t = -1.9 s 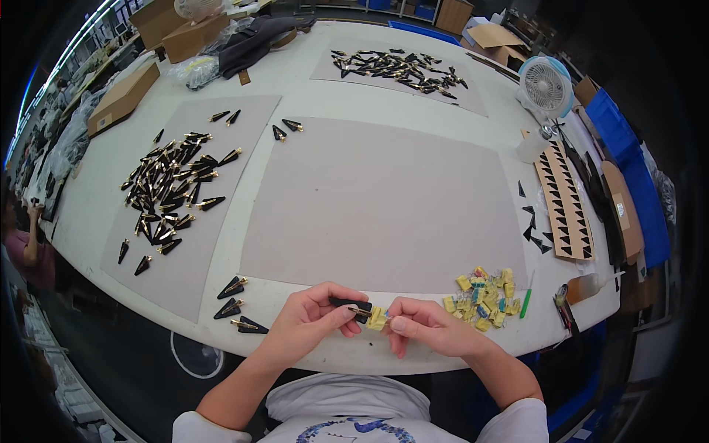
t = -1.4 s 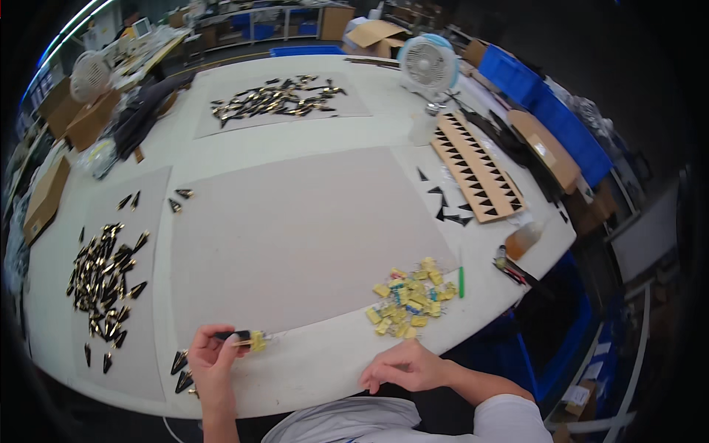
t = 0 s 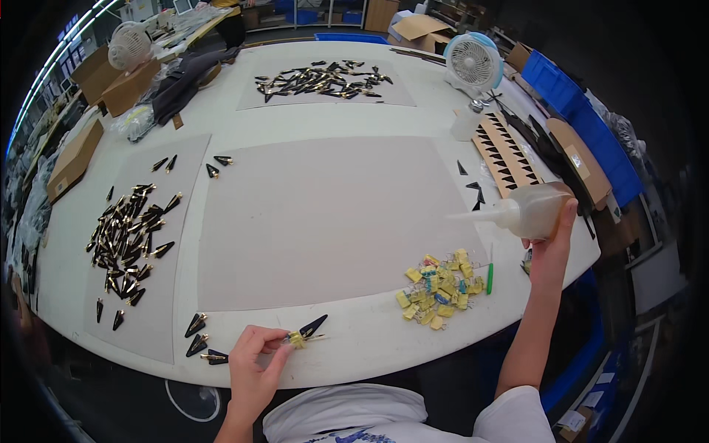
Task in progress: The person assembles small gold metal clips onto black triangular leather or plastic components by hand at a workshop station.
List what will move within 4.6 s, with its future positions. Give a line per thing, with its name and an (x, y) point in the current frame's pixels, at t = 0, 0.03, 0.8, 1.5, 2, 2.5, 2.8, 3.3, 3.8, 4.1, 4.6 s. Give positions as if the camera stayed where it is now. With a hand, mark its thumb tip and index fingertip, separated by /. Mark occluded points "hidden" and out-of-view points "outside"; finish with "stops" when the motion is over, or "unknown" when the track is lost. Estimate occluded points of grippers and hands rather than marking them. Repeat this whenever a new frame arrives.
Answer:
black triangular tab with gold clip: (312, 327) (317, 325) (361, 308) stops
yellow binder clip: (297, 339) (300, 338) (340, 300) stops
squeeze bottle of amber glue: (532, 212) (536, 211) (559, 241) (555, 248) stops
black triangular tab with gold clip: (195, 326) (195, 326) (204, 320) (287, 340) (311, 344) (314, 337) (315, 336) (312, 349) (315, 348) (314, 354) (254, 302)
left hand: (294, 349)/(289, 336) (296, 348)/(292, 334) (195, 324)/(189, 313) (274, 339)/(289, 328) (296, 349)/(298, 333) (309, 343)/(321, 333) (309, 339)/(323, 332) (300, 344)/(312, 336) (303, 360)/(302, 352) (311, 364)/(311, 360) (253, 326)/(248, 303)
right hand: (570, 203)/(546, 193) (572, 203)/(547, 196) (548, 244)/(567, 242) (339, 354)/(314, 329) (340, 334)/(332, 311) (324, 322)/(315, 324) (320, 324)/(315, 325) (329, 354)/(320, 345) (332, 354)/(336, 352) (332, 359)/(337, 351) (426, 300)/(429, 293)

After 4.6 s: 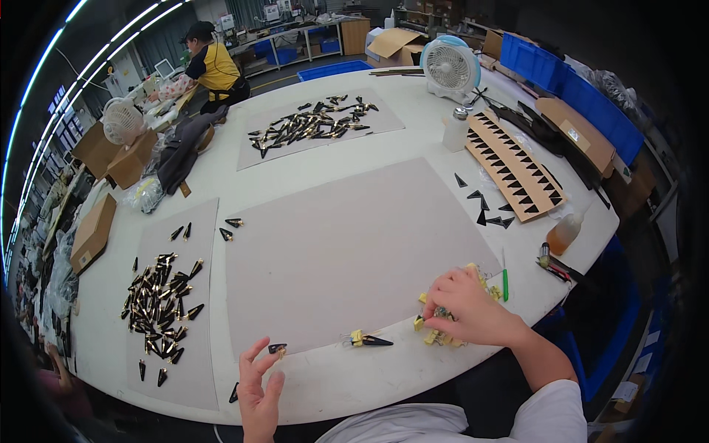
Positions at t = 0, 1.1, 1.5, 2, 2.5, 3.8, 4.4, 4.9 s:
black triangular tab with gold clip: (277, 349) (288, 334) (320, 390) (335, 406) (336, 402) (336, 401) (321, 395) (323, 390)
yellow binder clip: (421, 321) (323, 365) (359, 396) (363, 407) (362, 402) (362, 399) (355, 393) (349, 389)
left hand: (279, 369)/(271, 350) (322, 374)/(291, 338) (321, 420)/(323, 397) (342, 413)/(341, 411) (346, 409)/(343, 406) (344, 406)/(340, 405) (329, 402)/(325, 397) (330, 404)/(329, 379)
right hand: (432, 320)/(434, 313) (335, 378)/(341, 365) (372, 404)/(380, 399) (376, 409)/(388, 406) (374, 404)/(389, 402) (373, 402)/(389, 400) (365, 397)/(382, 397) (357, 391)/(376, 397)

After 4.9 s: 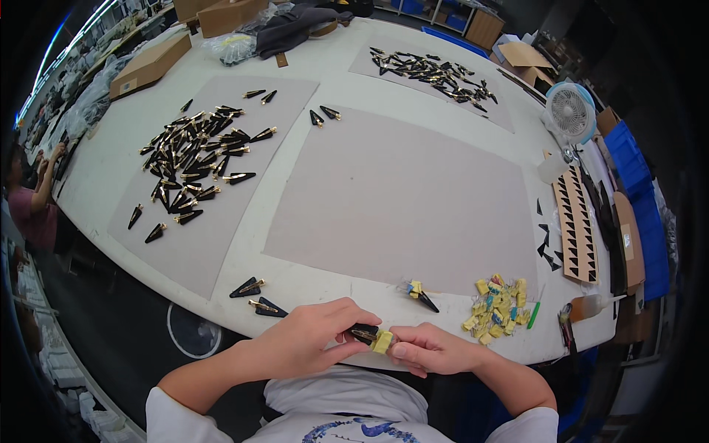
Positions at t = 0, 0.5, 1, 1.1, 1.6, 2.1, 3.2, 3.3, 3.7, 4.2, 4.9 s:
black triangular tab with gold clip: (363, 332) (364, 330) (362, 327) (364, 327) (368, 322) (361, 329) (338, 325) (359, 341) (385, 348) (381, 307) (378, 305)
yellow binder clip: (383, 342) (387, 336) (389, 332) (389, 331) (381, 330) (377, 341) (410, 334) stops
left hand: (360, 351)/(377, 323) (365, 346)/(378, 321) (368, 343)/(379, 319) (369, 343)/(381, 319) (362, 334)/(358, 326) (366, 337)/(359, 336) (320, 308)/(328, 325) (344, 320)/(361, 340) (374, 324)/(404, 326) (377, 314)/(378, 311) (378, 308)/(381, 302)
right hand: (393, 347)/(401, 362) (395, 339)/(402, 359) (399, 333)/(406, 355) (400, 333)/(407, 355) (396, 340)/(406, 345) (396, 349)/(407, 361) (414, 344)/(428, 338) (395, 338)/(395, 325) (393, 337)/(392, 325) (395, 290)/(388, 296) (390, 294)/(388, 297)

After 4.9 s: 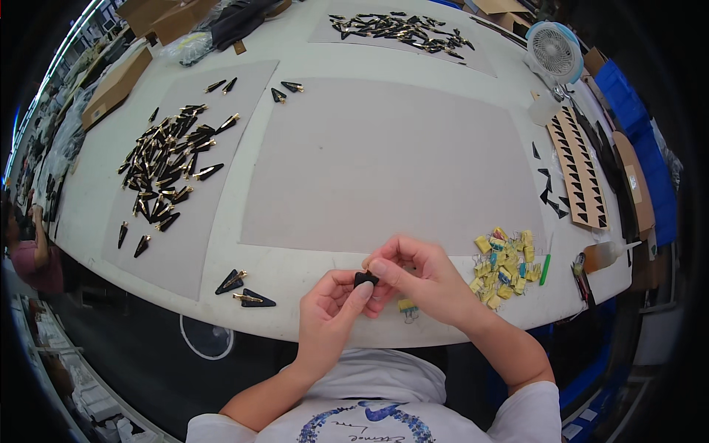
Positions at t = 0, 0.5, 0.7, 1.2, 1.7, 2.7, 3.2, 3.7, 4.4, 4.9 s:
black triangular tab with gold clip: (366, 280) (367, 279) (369, 278) (368, 300) (357, 306) (360, 300) (364, 307) (334, 246) (328, 235) (319, 239)
yellow binder clip: (407, 306) (407, 306) (407, 306) hidden hidden hidden hidden (410, 310) (344, 273) hidden
left hand: (366, 284)/(370, 277) (368, 285)/(374, 277) (369, 281)/(375, 279) (357, 291)/(371, 286) (361, 312)/(363, 301) (366, 315)/(361, 292) (365, 320)/(364, 314) (327, 277)/(328, 257) (330, 276)/(324, 235) (327, 277)/(320, 242)
right hand: (376, 267)/(375, 271) (376, 263)/(374, 268) (378, 265)/(376, 269) (390, 297)/(380, 276) (389, 312)/(388, 310) (382, 307)/(390, 308) (384, 316)/(390, 316) (424, 317)/(424, 308) (367, 306)/(365, 288) (354, 311)/(358, 294)

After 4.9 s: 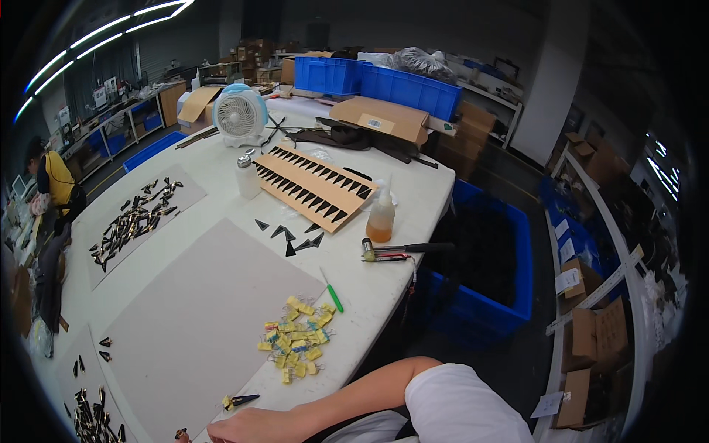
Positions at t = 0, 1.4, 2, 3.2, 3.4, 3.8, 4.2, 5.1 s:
black triangular tab with gold clip: (181, 434) (244, 440) outside stops
yellow binder clip: hidden (257, 429) (252, 439) (247, 441) stops
left hand: outside/(183, 435) outside outside outside outside outside outside outside
right hand: outside (268, 423)/(279, 428) (264, 432)/(275, 434) (260, 432)/(271, 434) stops

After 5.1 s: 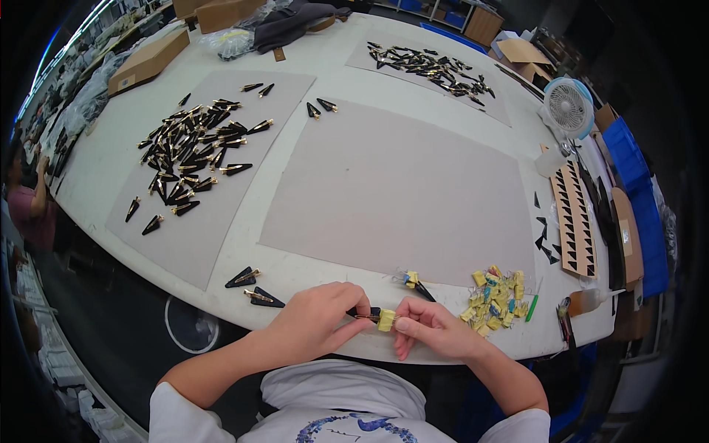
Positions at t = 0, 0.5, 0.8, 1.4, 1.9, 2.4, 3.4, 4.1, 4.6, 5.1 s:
black triangular tab with gold clip: (367, 313) (356, 313) (352, 311) (352, 311) (353, 310) (391, 292) stops
yellow binder clip: (385, 320) (381, 321) (378, 319) (378, 320) (380, 318) (409, 303) (416, 298) hidden hidden hidden
black triangular tab with gold clip: (241, 278) (241, 278) (241, 278) (241, 278) (241, 278) (239, 277) (381, 301) (371, 314) (375, 307) (387, 297)
yellow binder clip: hidden hidden hidden hidden hidden hidden (533, 286) (389, 323) stops
left hand: (363, 327)/(362, 310) (366, 321)/(358, 320) (364, 318)/(355, 318) (362, 319)/(353, 319) (357, 305)/(346, 299) (237, 286)/(233, 274) (376, 303)/(379, 289) (367, 323)/(378, 302) (366, 313)/(378, 290) (340, 302)/(343, 316)
right hand: (398, 322)/(396, 331) (394, 322)/(390, 334) (392, 323)/(386, 334) (390, 324)/(385, 333) (393, 323)/(390, 332) (419, 315)/(426, 331) (531, 292)/(536, 280) (392, 321)/(395, 310) (395, 304)/(400, 308) (412, 294)/(416, 300)

